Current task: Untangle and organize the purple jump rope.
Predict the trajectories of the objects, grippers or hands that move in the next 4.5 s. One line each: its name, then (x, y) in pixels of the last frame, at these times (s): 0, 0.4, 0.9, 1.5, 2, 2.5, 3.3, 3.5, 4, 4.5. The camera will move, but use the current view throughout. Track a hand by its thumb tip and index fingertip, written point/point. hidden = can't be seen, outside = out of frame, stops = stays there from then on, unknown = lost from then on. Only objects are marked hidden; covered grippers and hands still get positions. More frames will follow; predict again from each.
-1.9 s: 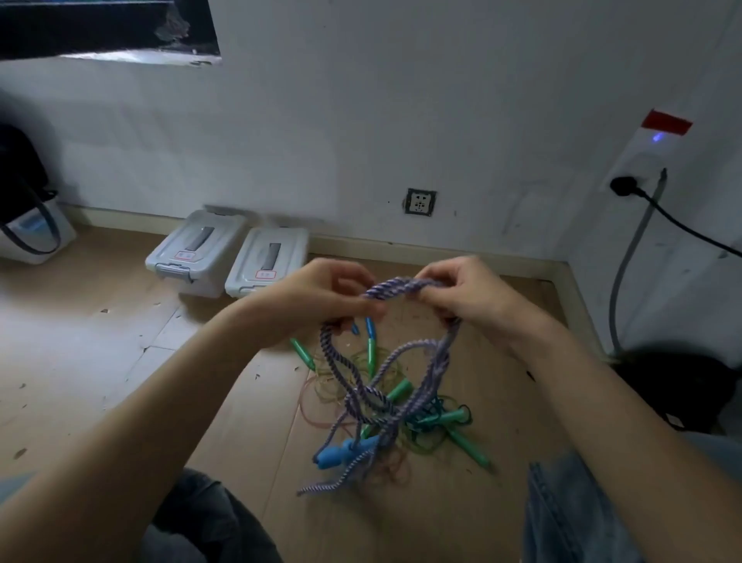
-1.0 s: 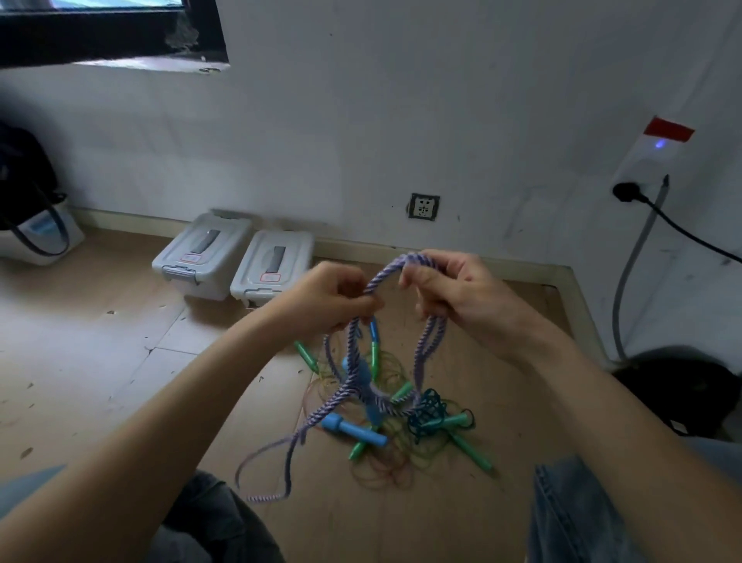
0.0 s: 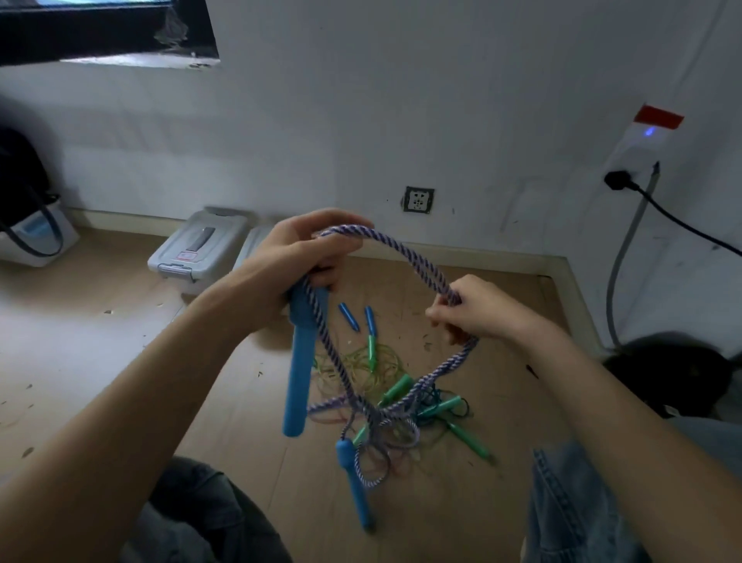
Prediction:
purple jump rope with blue handles: (354, 383) (404, 392) (400, 351) (369, 320) (388, 366) (402, 378) (371, 427) (377, 423) (389, 428) (383, 409)
left hand: (360, 242)/(374, 235) (376, 364)/(373, 323) (406, 315)/(398, 313) (362, 233)/(374, 252) (393, 268)/(402, 289) (364, 330)/(346, 281) (367, 231)/(382, 238) (342, 273)/(322, 251) (396, 314)/(398, 350) (371, 380)/(347, 410)
right hand: (424, 312)/(433, 328) (405, 268)/(383, 278) (420, 239)/(403, 216) (413, 242)/(384, 280) (392, 273)/(390, 278) (426, 238)/(419, 259) (354, 367)/(341, 348) (389, 297)/(392, 306) (448, 319)/(450, 256) (474, 248)/(466, 248)

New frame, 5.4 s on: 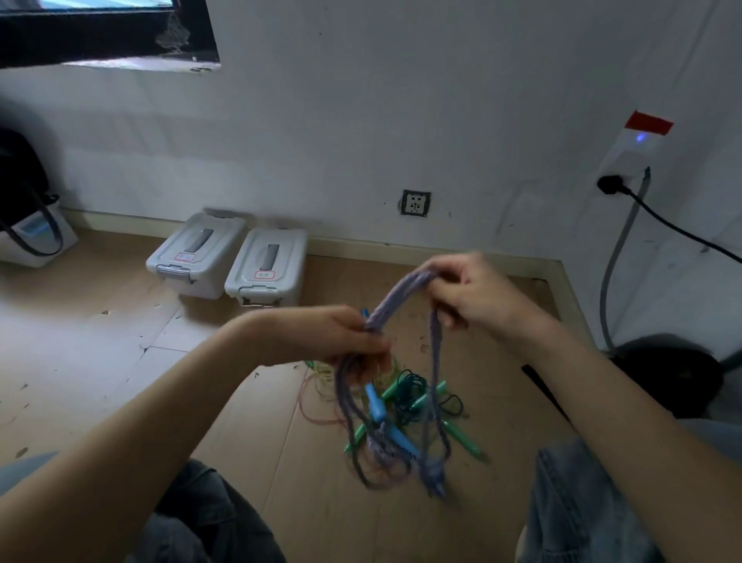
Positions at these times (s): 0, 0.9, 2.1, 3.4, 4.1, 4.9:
purple jump rope with blue handles: (392, 400) (389, 374) (356, 391) (366, 406) (370, 367) (395, 360)
left hand: (389, 348)/(391, 377) (372, 249)/(397, 256) (389, 300)/(387, 325) (376, 342)/(365, 364) (375, 338)/(381, 305) (349, 311)/(354, 289)
right hand: (419, 283)/(409, 291) (419, 283)/(418, 268) (392, 309)/(363, 274) (413, 300)/(405, 315) (435, 267)/(430, 277) (440, 254)/(431, 270)

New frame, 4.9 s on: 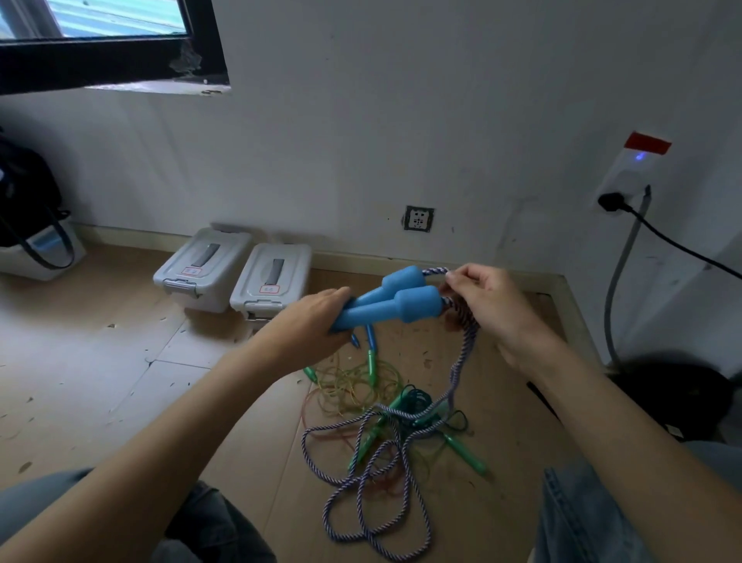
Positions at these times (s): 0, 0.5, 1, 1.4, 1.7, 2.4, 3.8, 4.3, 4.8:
purple jump rope with blue handles: (400, 377) (399, 382) (385, 451) (408, 418) (413, 357) (407, 426) (381, 371) (387, 423) (402, 446)
left hand: (354, 328)/(359, 306) (332, 310)/(339, 276) (358, 390)/(388, 371) (379, 370)/(401, 342) (372, 331)/(380, 300) (370, 385)/(391, 368) (321, 337)/(338, 307) (378, 425)/(360, 394) (386, 443)/(382, 431)
right hand: (445, 272)/(436, 288) (422, 304)/(426, 321) (426, 454)/(410, 443) (411, 351)/(410, 345) (415, 307)/(402, 319) (413, 328)/(427, 349) (400, 366)/(414, 370) (432, 327)/(435, 337) (408, 415)/(386, 409)

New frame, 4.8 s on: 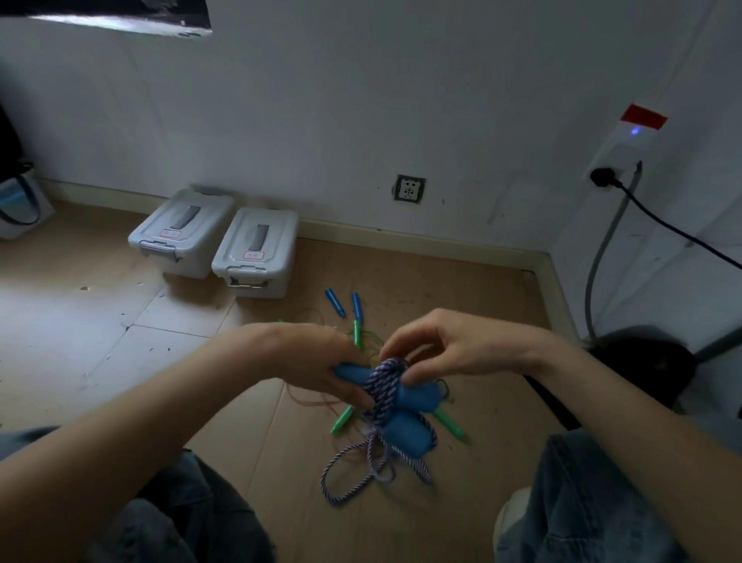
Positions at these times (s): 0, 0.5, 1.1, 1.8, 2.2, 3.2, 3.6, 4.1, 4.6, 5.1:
purple jump rope with blue handles: (388, 404) (426, 316) (365, 233) (280, 169) (336, 227) (401, 347) (432, 309) (390, 240) (324, 240) (439, 384)
left hand: (373, 401)/(368, 391) (385, 334)/(403, 316) (350, 261)/(359, 233) (282, 200)/(272, 182) (324, 261)/(327, 240) (369, 344)/(393, 319) (397, 309)/(433, 251) (379, 275)/(378, 264) (300, 259)/(289, 242) (399, 372)/(423, 347)
right hand: (395, 374)/(374, 368) (422, 330)/(439, 318) (375, 304)/(375, 289) (412, 281)/(408, 287) (401, 323)/(397, 279) (406, 267)/(403, 272) (421, 294)/(418, 296) (364, 303)/(347, 301) (397, 322)/(395, 327) (449, 261)/(447, 270)

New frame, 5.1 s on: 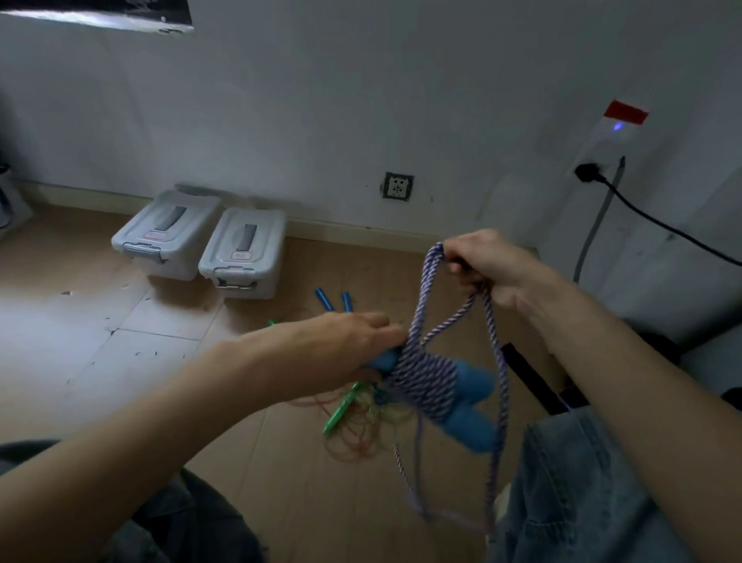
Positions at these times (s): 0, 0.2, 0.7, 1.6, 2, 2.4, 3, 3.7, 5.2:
purple jump rope with blue handles: (427, 381) (450, 278) (384, 225) (355, 225) (326, 242) (391, 356) (419, 335) (397, 245) (395, 243)
left hand: (387, 370)/(410, 344) (401, 285)/(418, 232) (364, 248)/(369, 237) (337, 242)/(338, 231) (316, 255)/(303, 245) (354, 363)/(366, 334) (357, 340)/(419, 268) (353, 289)/(382, 251) (340, 264)/(370, 236)
right hand: (436, 257)/(433, 267) (444, 280)/(442, 287) (371, 281)/(366, 284) (334, 321)/(338, 274) (353, 311)/(370, 337) (367, 297)/(372, 296) (411, 270)/(409, 267) (428, 324)/(412, 321) (339, 298)/(328, 306)

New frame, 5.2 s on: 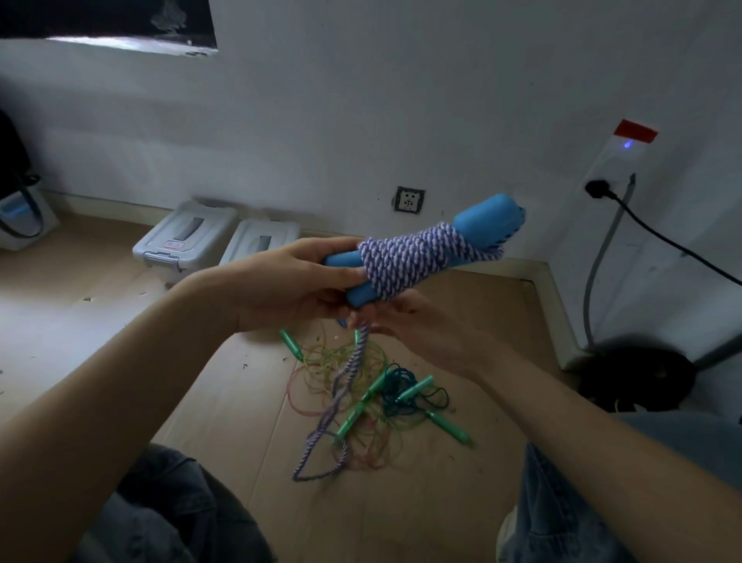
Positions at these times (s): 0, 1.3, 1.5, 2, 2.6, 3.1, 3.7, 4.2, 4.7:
purple jump rope with blue handles: (412, 258) (344, 238) (345, 245) (346, 263) (413, 335) (352, 258) (404, 324) (353, 256) (370, 313)
left hand: (360, 278)/(388, 251) (322, 257)/(331, 219) (310, 258)/(319, 211) (309, 271)/(318, 228) (373, 337)/(416, 287) (317, 272)/(328, 226) (369, 351)/(399, 277) (363, 246)/(366, 237) (387, 306)/(374, 297)
right hand: (356, 309)/(345, 317) (388, 295)/(433, 340) (402, 291)/(457, 313) (384, 318)/(392, 350) (420, 283)/(447, 312) (403, 286)/(420, 319) (401, 271)/(434, 306) (407, 272)/(434, 291) (398, 278)/(404, 269)

